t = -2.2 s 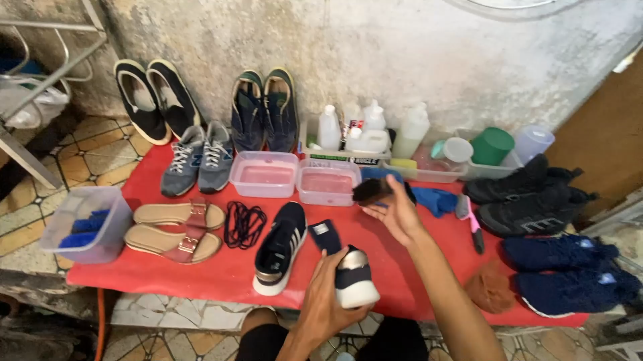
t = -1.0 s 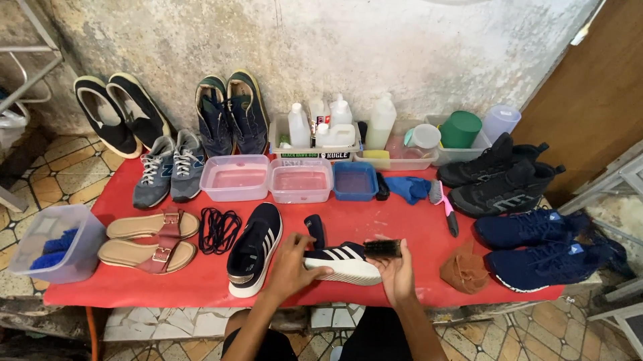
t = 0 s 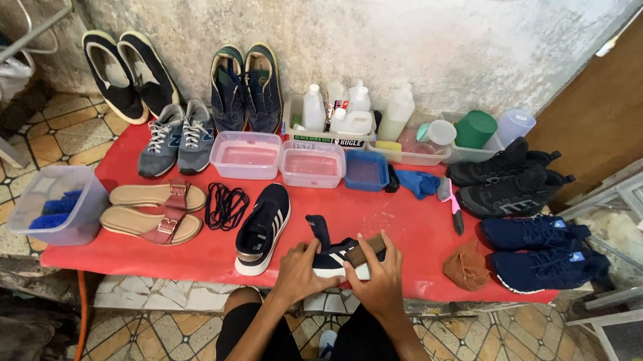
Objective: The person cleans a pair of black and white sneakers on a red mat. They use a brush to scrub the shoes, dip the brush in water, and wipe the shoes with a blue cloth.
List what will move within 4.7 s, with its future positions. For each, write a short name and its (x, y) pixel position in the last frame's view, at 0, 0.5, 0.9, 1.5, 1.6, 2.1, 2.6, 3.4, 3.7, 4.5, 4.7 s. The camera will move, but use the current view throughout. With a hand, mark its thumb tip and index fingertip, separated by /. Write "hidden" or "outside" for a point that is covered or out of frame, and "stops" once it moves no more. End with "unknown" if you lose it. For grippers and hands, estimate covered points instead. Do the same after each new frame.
black sneaker with white stripes: (339, 261) (337, 263) (337, 255) (339, 253) (341, 254) (342, 249) (336, 252) (339, 251) (342, 252) (338, 253) (343, 248)
wooden shoe brush: (366, 250) (368, 249) (361, 245) (354, 253) (368, 242) (363, 250) (360, 241) (368, 236) (370, 239) (359, 239) (344, 249)
left hand: (345, 279)/(319, 251) (344, 283)/(317, 259) (342, 275)/(319, 250) (346, 277)/(335, 230) (347, 277)/(339, 233) (346, 271)/(330, 236) stops
right hand: (346, 263)/(358, 237) (348, 260)/(361, 240) (341, 258)/(354, 236) (335, 267)/(346, 245) (347, 251)/(363, 234) (343, 265)/(358, 243) (341, 252)/(356, 235) (349, 244)/(368, 228) (348, 254)/(365, 233) (338, 251)/(356, 232) (329, 259)/(343, 238)

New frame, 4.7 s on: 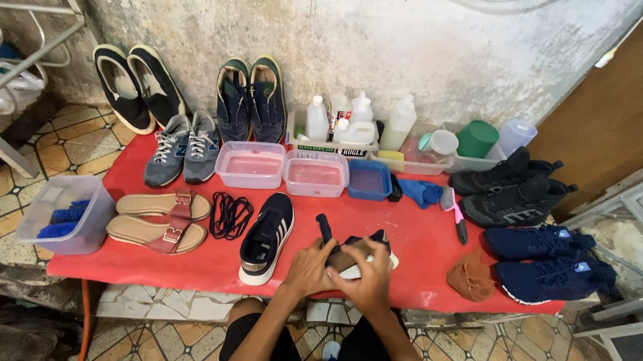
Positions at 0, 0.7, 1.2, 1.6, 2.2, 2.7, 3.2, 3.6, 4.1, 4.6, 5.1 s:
wooden shoe brush: (349, 257) (376, 245) (374, 250) (375, 247) (358, 250) (368, 241) (374, 239) (353, 252) (367, 248) (374, 250) (381, 245)
right hand: (333, 266)/(347, 245) (354, 253)/(374, 237) (352, 263)/(372, 244) (350, 260)/(368, 241) (338, 263)/(352, 244) (346, 250)/(363, 235) (353, 249)/(369, 230) (335, 266)/(344, 246) (345, 262)/(361, 242) (354, 261)/(367, 245) (359, 255)/(372, 240)

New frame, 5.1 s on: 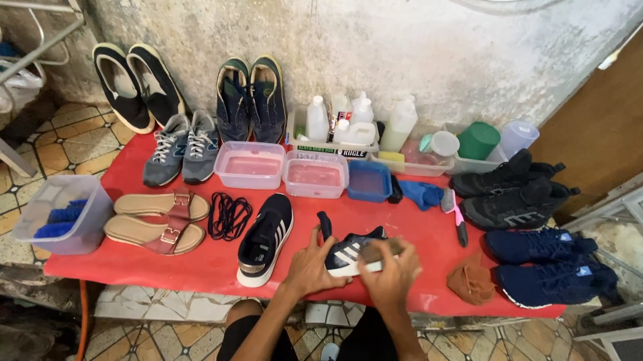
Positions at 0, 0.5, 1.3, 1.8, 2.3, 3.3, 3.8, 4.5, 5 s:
black sneaker with white stripes: (348, 254) (350, 254) (349, 254) (345, 255) (345, 255) (354, 241) (356, 234) (349, 236) (351, 230)
wooden shoe brush: (381, 250) (386, 249) (384, 247) (373, 244) (365, 246) (348, 253) (364, 246) (376, 231) (354, 238)
left hand: (351, 282)/(335, 243) (351, 282)/(335, 243) (353, 281)/(336, 242) (353, 281)/(336, 243) (352, 282)/(336, 243) (348, 268)/(334, 246) (357, 263)/(335, 244) (363, 267)/(331, 240) (355, 267)/(332, 240)
right hand: (358, 260)/(372, 245) (365, 258)/(382, 243) (363, 256)/(379, 240) (352, 251)/(367, 236) (346, 256)/(360, 240) (332, 266)/(342, 245) (347, 254)/(361, 237) (358, 236)/(375, 226) (339, 249)/(348, 231)

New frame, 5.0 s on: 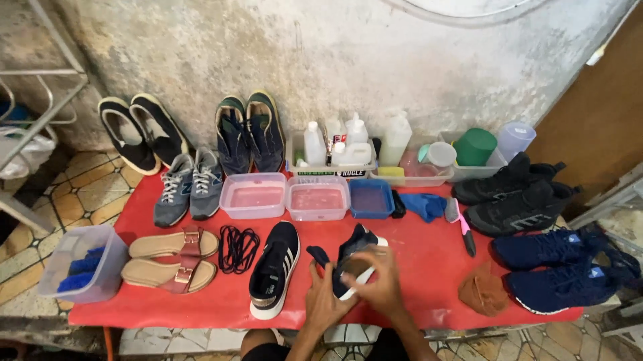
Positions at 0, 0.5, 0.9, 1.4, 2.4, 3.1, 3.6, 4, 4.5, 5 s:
wooden shoe brush: (359, 265) (349, 272) (367, 262) (354, 276) (353, 277) (368, 266) (362, 277) (370, 266) (363, 275) (357, 275)
right hand: (345, 276)/(352, 258) (339, 286)/(343, 263) (356, 272)/(364, 254) (342, 289)/(348, 267) (342, 293)/(346, 271) (353, 280)/(363, 261) (355, 296)/(355, 271) (362, 284)/(363, 262) (355, 293)/(356, 269) (345, 290)/(350, 268)

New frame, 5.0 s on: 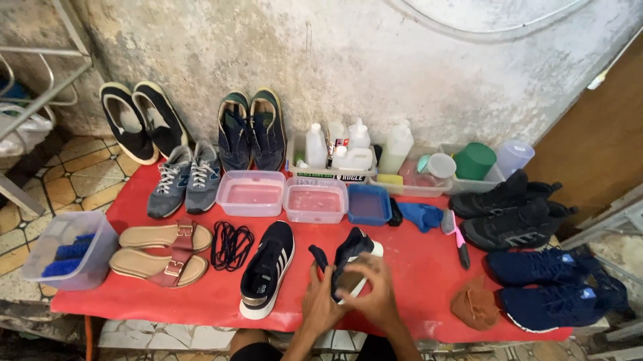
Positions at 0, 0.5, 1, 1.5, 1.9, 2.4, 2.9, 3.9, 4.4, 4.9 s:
wooden shoe brush: (352, 278) (359, 264) (375, 258) (372, 260) (354, 271) (363, 261) (359, 267) (363, 270) (367, 264) (354, 281)
left hand: (361, 300)/(335, 267) (364, 300)/(339, 272) (364, 302)/(338, 270) (369, 306)/(340, 274) (359, 304)/(336, 270) (362, 307)/(336, 269) (362, 308)/(337, 270) (353, 310)/(337, 271) stops
right hand: (338, 292)/(345, 270) (343, 273)/(356, 257) (357, 262)/(373, 252) (359, 270)/(371, 252) (340, 286)/(346, 266) (349, 271)/(362, 253) (345, 280)/(355, 259) (350, 283)/(355, 264) (355, 278)/(361, 257) (346, 300)/(345, 276)

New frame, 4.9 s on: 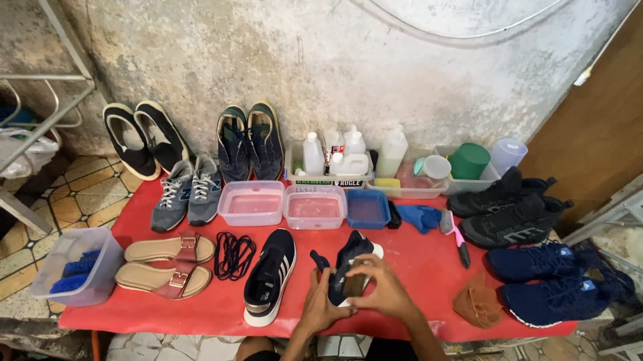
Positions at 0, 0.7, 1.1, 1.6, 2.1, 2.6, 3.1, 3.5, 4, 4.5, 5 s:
wooden shoe brush: (355, 283) (365, 276) (368, 270) (350, 273) (355, 282) (366, 271) (360, 265) (359, 268) (368, 263) (349, 289) (351, 281)
right hand: (348, 302)/(346, 278) (354, 294)/(354, 270) (355, 285)/(360, 264) (341, 287)/(343, 267) (347, 299)/(347, 274) (355, 286)/(358, 265) (347, 279)/(352, 257) (348, 276)/(354, 256) (354, 275)/(362, 254) (341, 303)/(340, 275) (340, 296)/(343, 273)

